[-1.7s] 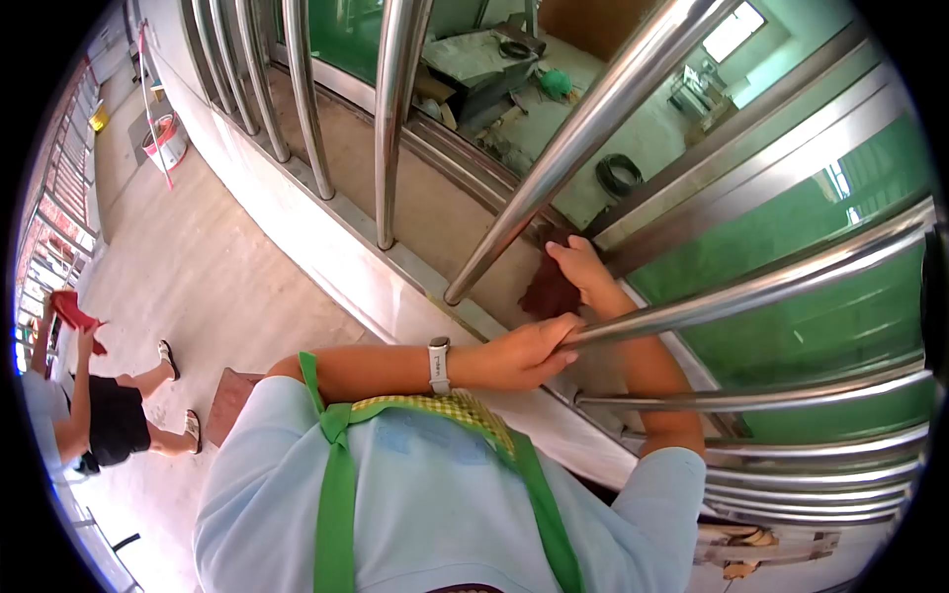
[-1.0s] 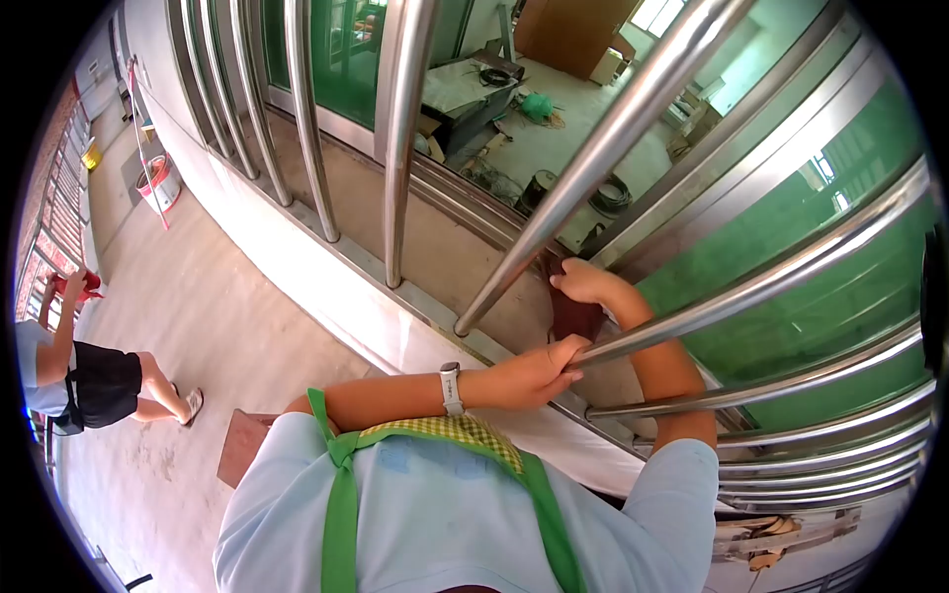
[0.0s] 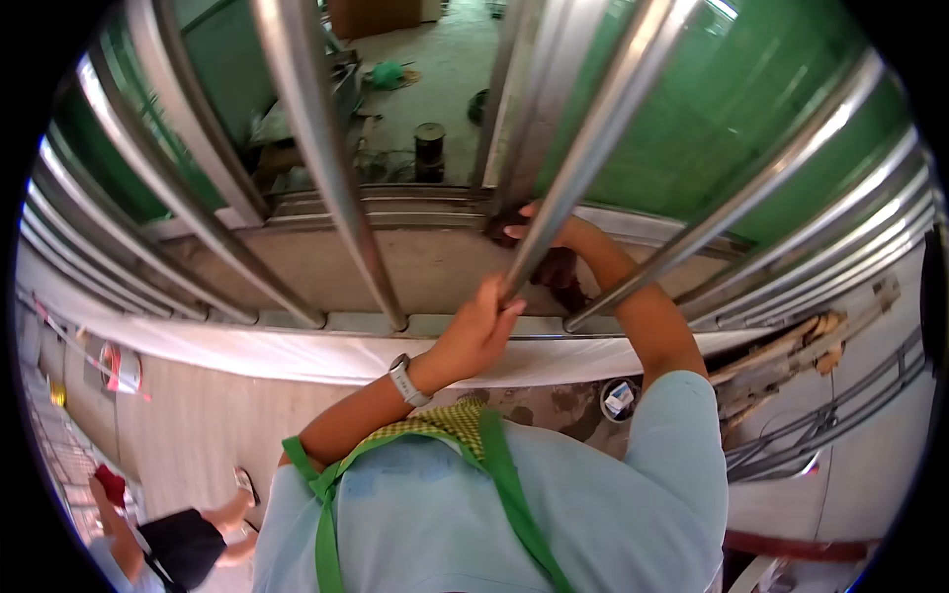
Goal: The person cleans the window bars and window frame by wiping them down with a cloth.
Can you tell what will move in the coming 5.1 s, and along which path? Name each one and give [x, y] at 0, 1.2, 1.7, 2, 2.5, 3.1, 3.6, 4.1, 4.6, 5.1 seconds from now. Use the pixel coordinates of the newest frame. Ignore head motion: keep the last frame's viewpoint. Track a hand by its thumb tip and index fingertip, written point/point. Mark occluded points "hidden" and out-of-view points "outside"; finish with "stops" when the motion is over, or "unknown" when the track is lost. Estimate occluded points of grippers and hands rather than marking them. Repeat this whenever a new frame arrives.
dark maroon cloth: [549, 261] [564, 258] [587, 229] [564, 174] [535, 251] [639, 151] [636, 24] [557, 224] [669, 273] [678, 385]
left hand: [517, 305]/[512, 279] [523, 305]/[520, 280] [521, 304]/[518, 278] [520, 303]/[517, 279] [518, 302]/[516, 278] [522, 309]/[516, 281] [517, 305]/[510, 282] [520, 302]/[515, 280] [523, 307]/[520, 278] [572, 378]/[588, 350]
right hand: [507, 233]/[521, 215] [557, 217]/[566, 213] [573, 170]/[558, 178] [568, 87]/[543, 101] [514, 205]/[508, 213] [642, 38]/[591, 54] outside [548, 156]/[530, 172] [716, 235]/[691, 216] [694, 397]/[704, 349]

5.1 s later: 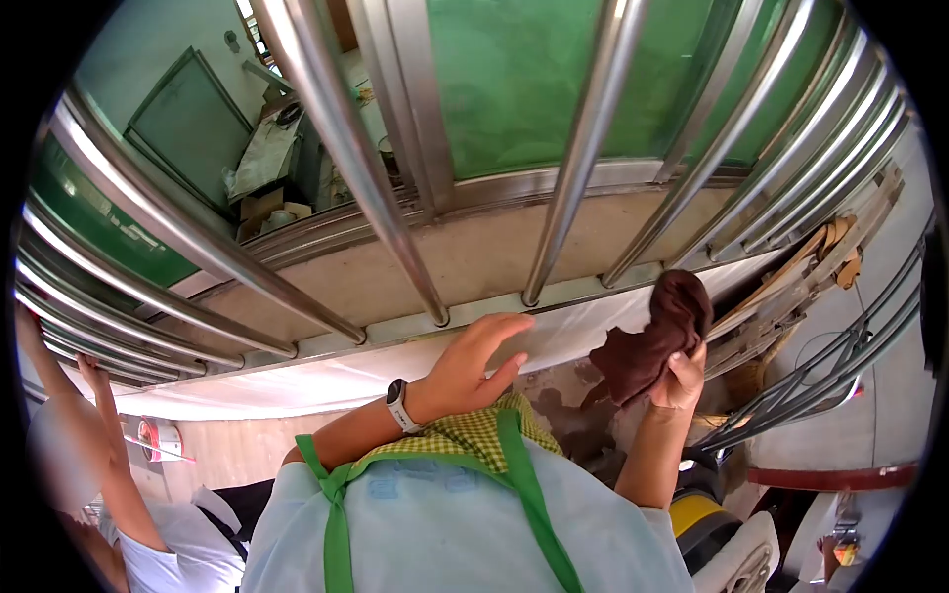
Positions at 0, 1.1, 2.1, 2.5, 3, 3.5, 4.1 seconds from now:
dark maroon cloth: [655, 341] [629, 206] [577, 216] [590, 216] [617, 239] [574, 206] [655, 206]
left hand: [522, 357]/[530, 324] [521, 309]/[523, 287] [525, 331]/[533, 323] [529, 320]/[536, 313] [512, 326]/[518, 315] [383, 295]/[331, 261] [413, 290]/[420, 269]
right hand: [674, 352]/[682, 292] [658, 178]/[658, 172] [583, 178]/[579, 187] [574, 183]/[564, 197] [621, 172]/[616, 169] [576, 174]/[575, 187] [654, 210]/[652, 185]

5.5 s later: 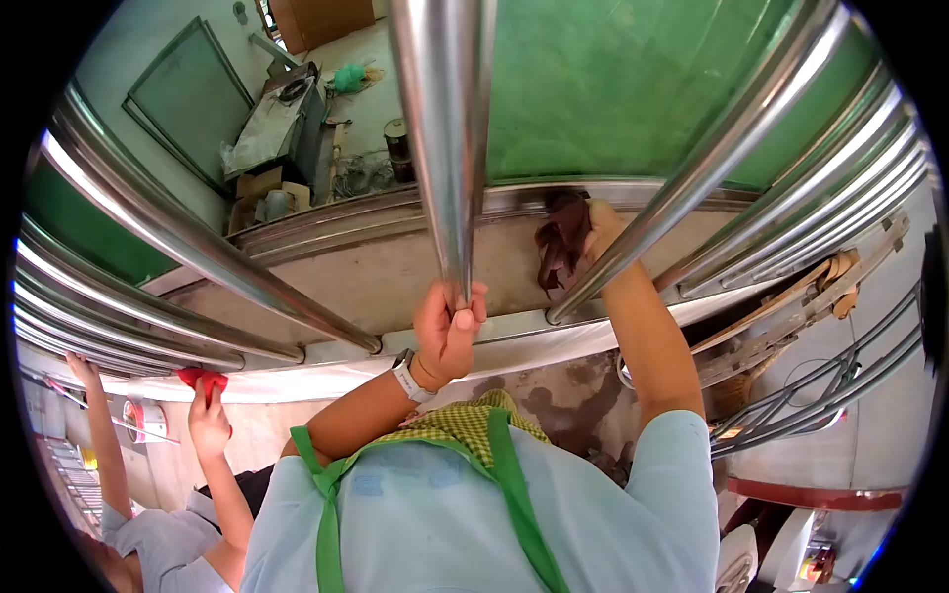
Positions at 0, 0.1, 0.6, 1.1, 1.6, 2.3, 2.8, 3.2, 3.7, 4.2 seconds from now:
dark maroon cloth: [562, 237] [554, 239] [502, 244] [477, 258] [563, 230] [477, 213] [539, 226] [563, 235] [529, 225] [497, 216]
left hand: [468, 309]/[476, 283] [469, 308]/[476, 284] [482, 300]/[472, 285] [484, 296]/[471, 280] [480, 296]/[474, 284] [479, 301]/[461, 275] [471, 296]/[458, 292] [476, 295]/[466, 281] [452, 360]/[429, 287] [456, 351]/[449, 300]
right hand: [569, 203]/[559, 207] [566, 202]/[556, 206] [503, 200]/[492, 202] [461, 233]/[452, 238] [594, 185]/[571, 185] [500, 194]/[485, 211] [512, 194]/[498, 206] [520, 191]/[507, 201] [460, 198]/[454, 205] [502, 201]/[492, 202]

